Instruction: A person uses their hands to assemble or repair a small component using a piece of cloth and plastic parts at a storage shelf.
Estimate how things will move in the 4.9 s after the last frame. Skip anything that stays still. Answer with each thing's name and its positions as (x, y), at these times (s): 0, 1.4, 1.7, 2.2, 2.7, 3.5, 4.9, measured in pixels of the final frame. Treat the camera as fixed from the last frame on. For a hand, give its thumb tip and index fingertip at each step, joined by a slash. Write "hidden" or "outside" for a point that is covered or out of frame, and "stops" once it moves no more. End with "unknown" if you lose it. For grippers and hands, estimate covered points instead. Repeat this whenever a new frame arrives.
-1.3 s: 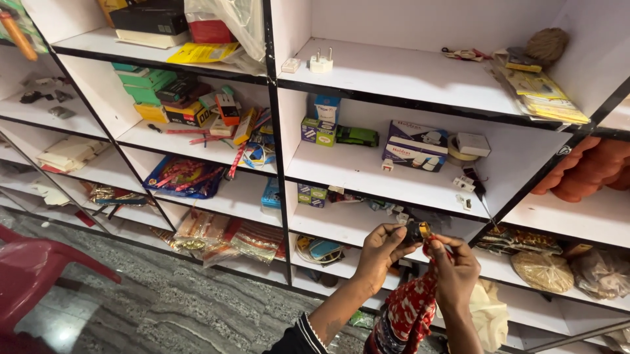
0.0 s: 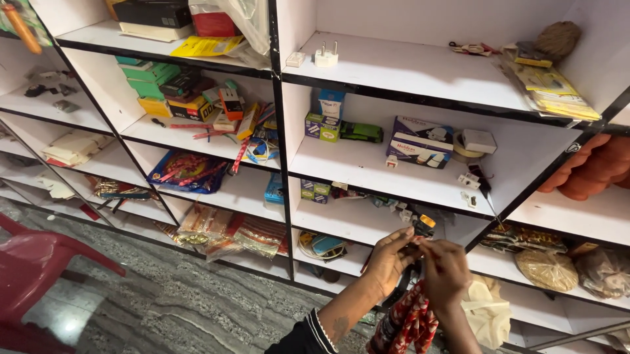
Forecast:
left hand: (411, 235)/(416, 231) (415, 234)/(417, 226) (415, 233)/(421, 229) (415, 233)/(422, 230) (416, 236)/(425, 242) (404, 225)/(419, 238) (412, 231)/(414, 231)
right hand: (423, 246)/(427, 246) (447, 237)/(450, 234) (451, 236)/(454, 236) (441, 240)/(443, 240) (431, 248)/(431, 250) (420, 254)/(420, 249) (426, 246)/(430, 245)

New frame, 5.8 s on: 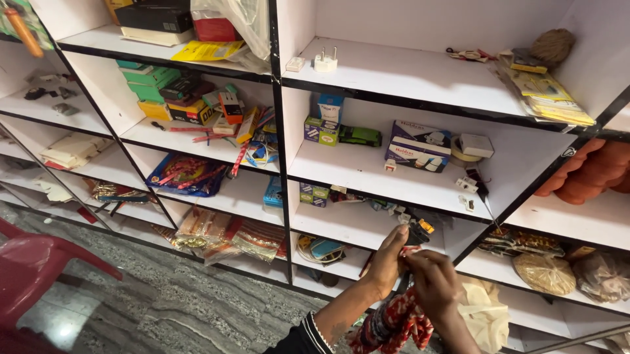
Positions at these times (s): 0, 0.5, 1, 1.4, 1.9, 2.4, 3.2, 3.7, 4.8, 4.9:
black bulb holder with gold rim: (418, 233) (413, 237) (416, 240) (414, 234) (410, 239) (409, 239) (402, 223) (399, 205) (391, 192) (390, 192)
red floral cloth: (396, 320) (401, 319) (401, 319) (397, 323) (401, 320) (399, 315) (394, 293) (396, 260) (386, 250) (386, 246)
left hand: (398, 230)/(406, 225) (401, 232)/(415, 241) (405, 235)/(426, 240) (401, 232)/(420, 234) (400, 235)/(413, 236) (393, 233)/(409, 232) (391, 216)/(398, 225) (390, 194)/(395, 207) (381, 180)/(392, 186) (381, 180)/(393, 191)
right hand: (413, 259)/(412, 258) (428, 249)/(430, 250) (428, 252)/(431, 253) (413, 262)/(416, 258) (433, 247)/(435, 246) (418, 251)/(420, 253) (406, 241)/(407, 239) (412, 208)/(416, 204) (393, 205)/(395, 203) (399, 201)/(400, 199)

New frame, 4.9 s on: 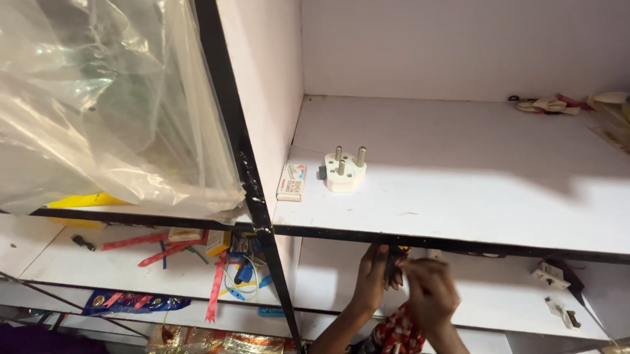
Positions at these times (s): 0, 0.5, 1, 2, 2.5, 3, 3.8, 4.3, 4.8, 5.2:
black bulb holder with gold rim: (396, 258) (392, 262) (495, 126) (442, 8) (453, 7) (452, 9) (466, 7) (460, 6) (465, 5) (459, 5)
red floral cloth: (394, 334) (393, 331) (419, 283) (482, 165) (483, 158) (485, 160) (478, 148) stops
left hand: (383, 243)/(398, 253) (389, 250)/(399, 248) (496, 147)/(480, 108) outside/(442, 5) outside/(450, 12) outside/(451, 16) (451, 2)/(466, 14) outside/(466, 0) outside/(463, 14) outside/(460, 18)

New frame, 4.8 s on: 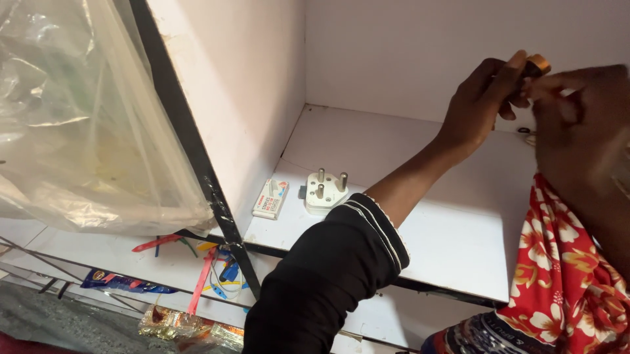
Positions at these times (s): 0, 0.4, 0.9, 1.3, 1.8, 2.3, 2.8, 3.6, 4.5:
black bulb holder with gold rim: (530, 71) (521, 69) (513, 72) (508, 75) (512, 78) (509, 76) (508, 78) (490, 76) (492, 82)
red floral cloth: (558, 275) (556, 274) (548, 273) (545, 274) (548, 276) (546, 287) (542, 302) (513, 329) (507, 325)
left hand: (523, 57)/(523, 77) (509, 55)/(517, 80) (499, 56)/(504, 94) (495, 56)/(503, 93) (500, 60)/(507, 96) (498, 66)/(501, 90) (500, 67)/(500, 86) (478, 65)/(491, 68) (478, 63)/(493, 73)
right hand: (538, 92)/(534, 93) (520, 93)/(517, 91) (503, 104)/(507, 99) (501, 101)/(507, 96) (507, 100)/(511, 95) (504, 106)/(508, 98) (525, 100)/(525, 97) (522, 95)/(525, 90) (501, 113)/(532, 73)

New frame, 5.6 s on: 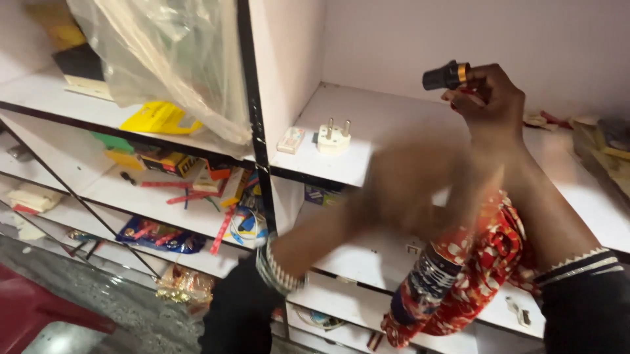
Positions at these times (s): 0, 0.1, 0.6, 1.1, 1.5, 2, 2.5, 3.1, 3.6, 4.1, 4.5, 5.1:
black bulb holder with gold rim: (445, 76) (447, 76) (460, 77) (453, 73) (475, 74) (477, 76) (478, 76) (471, 89) (471, 83) (472, 90) stops
red floral cloth: (468, 265) (464, 256) (469, 260) (465, 260) (461, 269) (464, 267) (463, 269) (458, 276) (461, 268) stops
left hand: (464, 240)/(491, 206) (486, 76)/(478, 55) (462, 54)/(466, 74) (451, 51)/(457, 72) (469, 67)/(482, 63) (469, 63)/(479, 75) (467, 59)/(474, 82) (456, 71)/(478, 94) (464, 72)/(480, 81) (463, 70)/(484, 86) (469, 73)/(487, 82) (467, 69)/(484, 88)
right hand: (456, 94)/(465, 85) (458, 95)/(464, 89) (472, 88)/(479, 83) (462, 81)/(462, 78) (489, 81)/(493, 78) (479, 88)/(491, 85) (471, 97)/(481, 96) (465, 111)/(474, 112) (481, 104)/(490, 108) (475, 105)/(486, 109) (485, 102)/(494, 107) (488, 102)/(496, 102)

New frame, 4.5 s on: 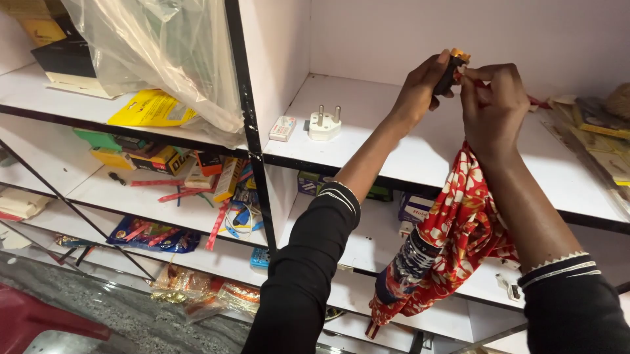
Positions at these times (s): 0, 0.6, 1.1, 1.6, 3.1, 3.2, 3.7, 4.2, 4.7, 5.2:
black bulb holder with gold rim: (451, 70) (449, 70) (449, 70) (452, 64) (458, 69) (460, 69) (457, 65) (456, 66) (435, 58) (452, 69)
left hand: (444, 52)/(462, 62) (442, 49)/(459, 67) (443, 51)/(466, 63) (468, 71)/(458, 51) (458, 76)/(464, 50) (458, 77)/(464, 51) (466, 72)/(459, 44) (454, 60)/(462, 65) (459, 63)/(450, 53) (458, 65)/(456, 53)
right hand: (459, 79)/(468, 83) (463, 79)/(469, 78) (460, 79)/(464, 76) (496, 61)/(496, 61) (474, 69)/(480, 70) (480, 73)/(481, 73) (498, 68)/(496, 66) (464, 77)/(469, 79) (474, 70)/(478, 75) (465, 74)/(468, 72)

